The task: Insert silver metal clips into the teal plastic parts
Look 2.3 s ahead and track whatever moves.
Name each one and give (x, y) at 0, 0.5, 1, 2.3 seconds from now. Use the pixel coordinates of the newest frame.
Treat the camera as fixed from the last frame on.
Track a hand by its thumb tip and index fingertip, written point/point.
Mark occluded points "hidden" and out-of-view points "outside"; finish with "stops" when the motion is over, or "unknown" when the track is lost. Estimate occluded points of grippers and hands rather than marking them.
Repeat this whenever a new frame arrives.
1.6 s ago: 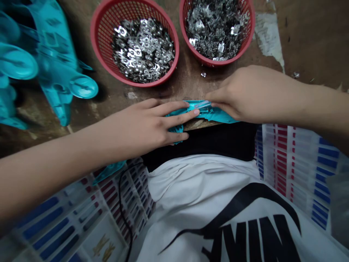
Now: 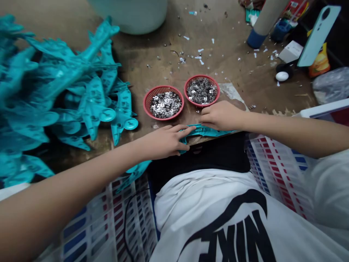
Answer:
left hand: (174, 152)/(185, 150) (176, 151)/(185, 150) (173, 155)/(184, 152) (176, 150)/(197, 135)
right hand: (202, 121)/(203, 122) (200, 126)/(201, 126) (201, 131)/(200, 130) (199, 130)/(191, 125)

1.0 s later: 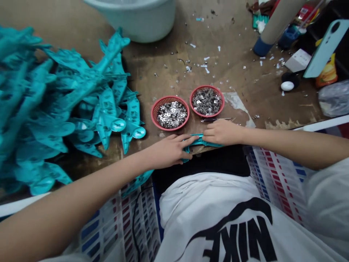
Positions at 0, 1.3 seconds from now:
left hand: (177, 161)/(188, 158) (181, 157)/(201, 144)
right hand: (205, 139)/(204, 138) (204, 140)/(195, 133)

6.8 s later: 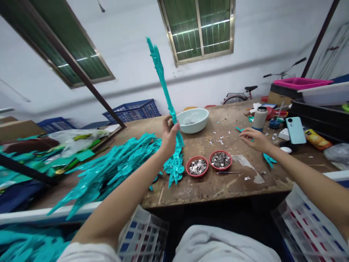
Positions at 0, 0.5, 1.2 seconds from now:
teal plastic part: (171, 113) (201, 148) (210, 186)
left hand: (181, 118)/(177, 114) (226, 210)/(227, 183) (194, 218)/(207, 209)
right hand: (236, 139)/(236, 138) (220, 176)/(214, 170) (224, 183)/(216, 180)

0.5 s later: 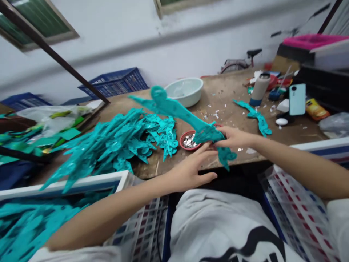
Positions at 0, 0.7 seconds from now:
teal plastic part: (192, 121) (203, 159)
left hand: (218, 178)/(219, 156) (189, 186)/(200, 179)
right hand: (213, 149)/(207, 144) (217, 155)/(209, 154)

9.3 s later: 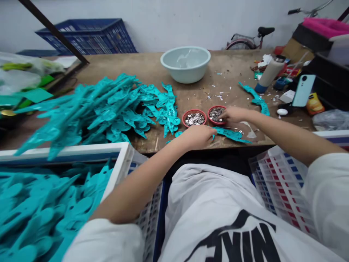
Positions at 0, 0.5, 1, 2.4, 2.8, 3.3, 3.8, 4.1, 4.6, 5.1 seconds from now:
teal plastic part: (212, 132) (200, 139) stops
silver metal clip: hidden hidden hidden (226, 118) (226, 114) (226, 115) (216, 127) (216, 128) (218, 134) (217, 134)
left hand: (206, 141)/(207, 141) (182, 155)/(191, 146) (177, 159)/(189, 149) (181, 155)/(189, 149) (183, 154)/(191, 150) stops
right hand: (225, 116)/(218, 117) (225, 126)/(219, 125) (222, 122)/(219, 123) (224, 120)/(225, 121) (226, 115)/(223, 115) (226, 117)/(224, 117) (217, 128)/(214, 129) (218, 129)/(212, 131) (220, 133)/(216, 135) (219, 134)/(215, 136)

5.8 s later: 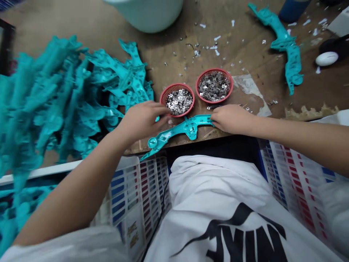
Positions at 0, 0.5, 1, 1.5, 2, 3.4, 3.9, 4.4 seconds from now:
teal plastic part: (190, 127) (190, 127) (190, 126) (193, 127) (190, 132) (211, 132) stops
silver metal clip: hidden hidden hidden hidden (174, 96) (205, 98) (208, 99) (209, 99)
left hand: (170, 117)/(171, 114) (170, 103)/(173, 104) (176, 107)/(180, 109) (175, 109)/(175, 109) (173, 98)/(176, 99) (219, 98)/(202, 103) (222, 97)/(207, 103) (228, 99)/(211, 104)
right hand: (214, 122)/(216, 124) (217, 125)/(216, 122) (220, 127)/(216, 123) (221, 128)/(215, 122) (217, 132)/(211, 124) (210, 99)/(203, 103) (211, 97)/(205, 104) (213, 100)/(207, 106)

